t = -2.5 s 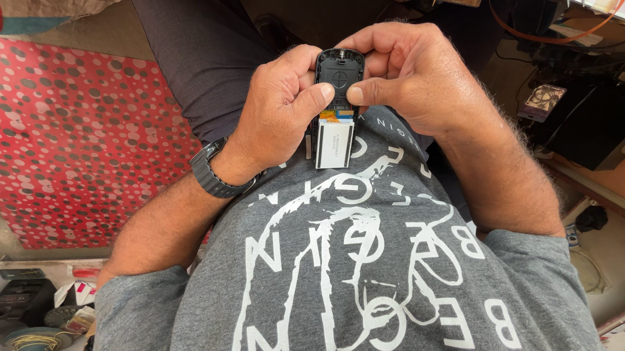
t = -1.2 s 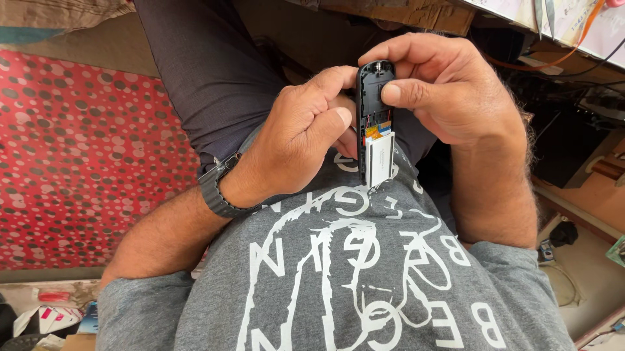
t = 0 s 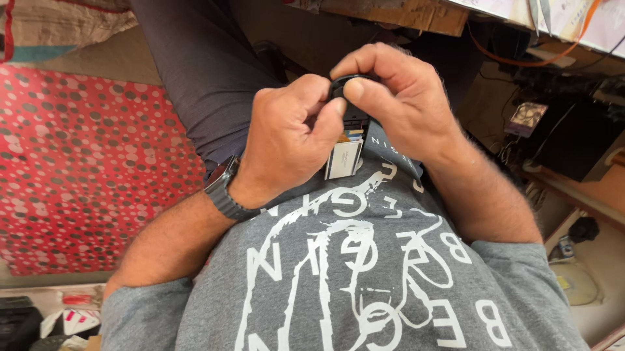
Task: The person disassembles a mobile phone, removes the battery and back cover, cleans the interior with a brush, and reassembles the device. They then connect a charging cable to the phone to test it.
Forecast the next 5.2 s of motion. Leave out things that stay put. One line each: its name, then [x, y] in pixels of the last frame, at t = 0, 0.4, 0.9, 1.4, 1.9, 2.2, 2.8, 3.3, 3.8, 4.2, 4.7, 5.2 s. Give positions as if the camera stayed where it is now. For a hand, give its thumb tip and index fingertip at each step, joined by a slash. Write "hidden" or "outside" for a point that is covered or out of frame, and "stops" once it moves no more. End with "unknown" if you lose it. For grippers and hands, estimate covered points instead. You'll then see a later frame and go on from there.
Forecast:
opened black mobile phone body: [349, 127] [334, 107] [330, 108] [332, 87] [328, 85] [331, 87] [334, 106] [330, 106] [328, 86] [327, 76] [332, 81] [347, 96]
left hand: [340, 98]/[325, 109] [317, 77]/[319, 86] [339, 74]/[335, 73] [324, 68]/[339, 60] [330, 67]/[345, 58] [335, 70]/[343, 66] [339, 86]/[336, 71] [334, 86]/[333, 71] [333, 64]/[339, 40] [312, 49]/[332, 22] [308, 46]/[340, 48] [318, 51]/[366, 64]
right hand: [348, 87]/[341, 77] [352, 113]/[343, 75] [346, 110]/[346, 95] [356, 90]/[353, 70] [353, 83]/[351, 69] [354, 77]/[350, 66] [348, 88]/[343, 62] [344, 88]/[339, 63] [343, 65]/[342, 42] [346, 116]/[365, 86] [344, 130]/[346, 116] [366, 76]/[375, 62]

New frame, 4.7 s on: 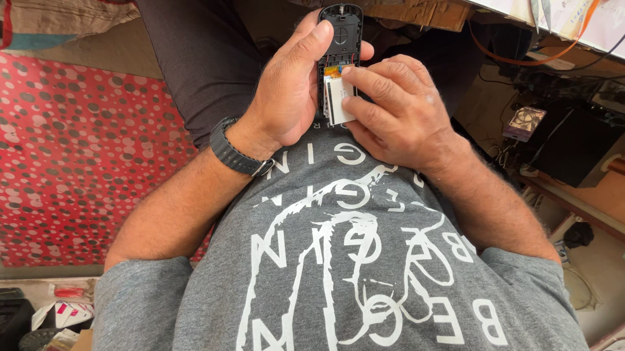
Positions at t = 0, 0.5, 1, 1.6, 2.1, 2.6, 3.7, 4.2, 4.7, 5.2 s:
opened black mobile phone body: [339, 64] [353, 79] [354, 81] [320, 35] [318, 34] [316, 39] [337, 95] [336, 80] [330, 82] [346, 72]
left hand: [318, 26]/[348, 32] [327, 31]/[373, 50] [358, 69]/[373, 42] [302, 11]/outside [305, 15]/outside [313, 28]/outside [349, 77]/[356, 78] [334, 92]/[340, 77] [337, 96]/[337, 81] [282, 26]/[334, 47]
right hand: [348, 117]/[351, 100] [373, 60]/[383, 44] [369, 56]/[386, 28] [354, 82]/[344, 51] [344, 94]/[341, 50] [334, 105]/[336, 44] [376, 66]/[365, 34] [343, 95]/[347, 72] [335, 84]/[337, 67] [402, 56]/[391, 36]

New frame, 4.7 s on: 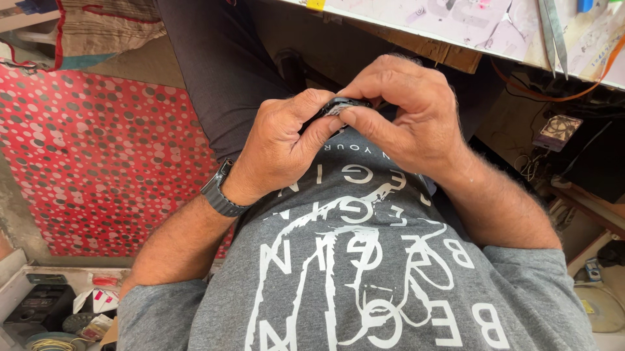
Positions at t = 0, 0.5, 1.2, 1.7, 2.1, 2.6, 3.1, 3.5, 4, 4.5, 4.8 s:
opened black mobile phone body: [339, 109] [354, 100] [322, 62] [339, 101] [346, 106] [349, 108] [354, 101] [332, 97] [375, 83] [390, 89] [382, 97]
left hand: [345, 123]/[346, 107] [292, 60]/[344, 75] [338, 78]/[333, 13] [342, 113]/[359, 73] [348, 115]/[369, 79] [350, 116]/[372, 82] [353, 108]/[372, 73] [330, 103]/[342, 76] [378, 94]/[399, 59] [379, 107]/[416, 58] [380, 103]/[410, 62]
right hand: [343, 112]/[344, 96] [409, 85]/[398, 65] [359, 118]/[369, 91] [345, 104]/[353, 27] [344, 77]/[344, 65] [338, 89]/[347, 70] [360, 66]/[352, 44] [336, 69]/[329, 46] [417, 44]/[400, 23] [407, 72]/[427, 11] [443, 28]/outside

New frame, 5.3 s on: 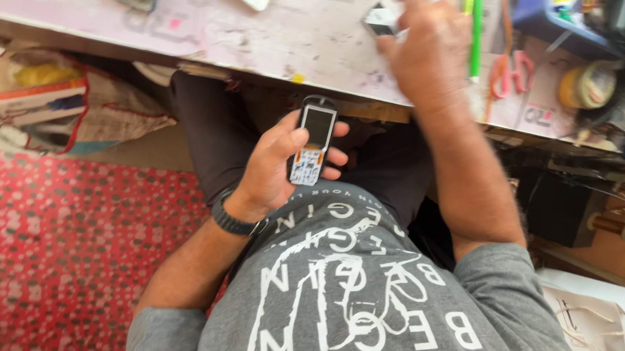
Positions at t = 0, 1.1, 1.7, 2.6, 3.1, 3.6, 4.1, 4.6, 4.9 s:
opened black mobile phone body: [312, 141] [336, 133] [336, 144] [315, 138] [336, 145] [347, 140] [342, 153] [295, 149] [256, 145]
left hand: [301, 130]/[327, 114] [327, 128]/[352, 108] [333, 148]/[350, 127] [312, 143]/[331, 110] [328, 129]/[348, 110] [357, 156]/[341, 109] [352, 147]/[358, 126] [297, 137]/[312, 122] [253, 131]/[268, 117]
right hand: [379, 39]/[394, 11] [479, 102]/[413, 80] [420, 87]/[350, 76] [360, 97]/[372, 79] [359, 127]/[360, 101] [360, 132]/[361, 109] [355, 134]/[358, 111] [322, 72]/[326, 48] [168, 1]/outside

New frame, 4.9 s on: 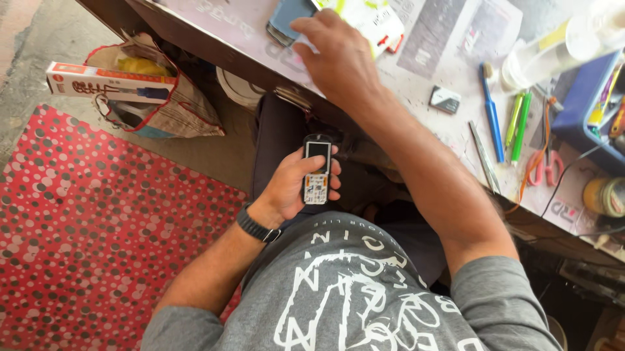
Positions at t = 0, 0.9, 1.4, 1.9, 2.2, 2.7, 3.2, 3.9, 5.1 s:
opened black mobile phone body: [315, 170] [301, 165] [295, 165] [300, 168] [298, 168] [299, 171] [296, 169] [309, 178] [316, 178]
phone front cover with keypad: [279, 35] [279, 35] [306, 49] [324, 57] [335, 71] [335, 71] [347, 71] [413, 99] [450, 108]
blue-grey phone case: [290, 15] [364, 14] [368, 26] [368, 26] [366, 39] [387, 37] hidden hidden hidden
green and white packet: [369, 21] [369, 21] [369, 21] [369, 21] [369, 21] [385, 46] [392, 50] hidden hidden
left hand: [319, 157]/[332, 150] [301, 153]/[315, 146] [295, 153]/[310, 146] [299, 155]/[313, 148] [298, 155]/[312, 149] [299, 160]/[313, 153] [298, 158]/[311, 152] [311, 167]/[325, 162] [317, 167]/[331, 160]
right hand: [302, 47]/[299, 31] [375, 49]/[372, 46] unknown

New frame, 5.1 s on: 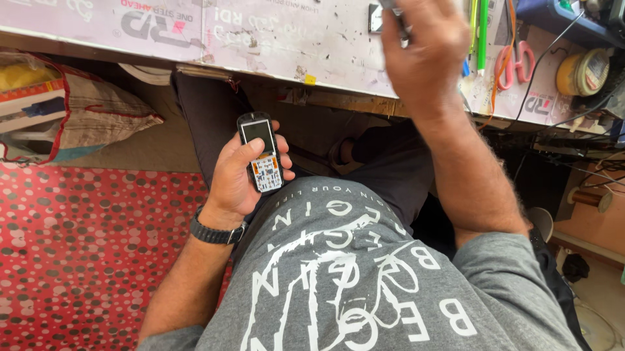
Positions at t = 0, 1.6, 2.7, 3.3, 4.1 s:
opened black mobile phone body: [261, 152] [282, 142] hidden hidden hidden
phone front cover with keypad: [395, 18] [337, 133] [353, 137] [341, 140] [312, 126]
left hand: [257, 141]/[273, 124] [287, 137]/[295, 113] unknown
right hand: [391, 15]/outside [355, 150]/[337, 133] [367, 150]/[340, 140] [355, 159]/[338, 148] [390, 178]/[400, 165]

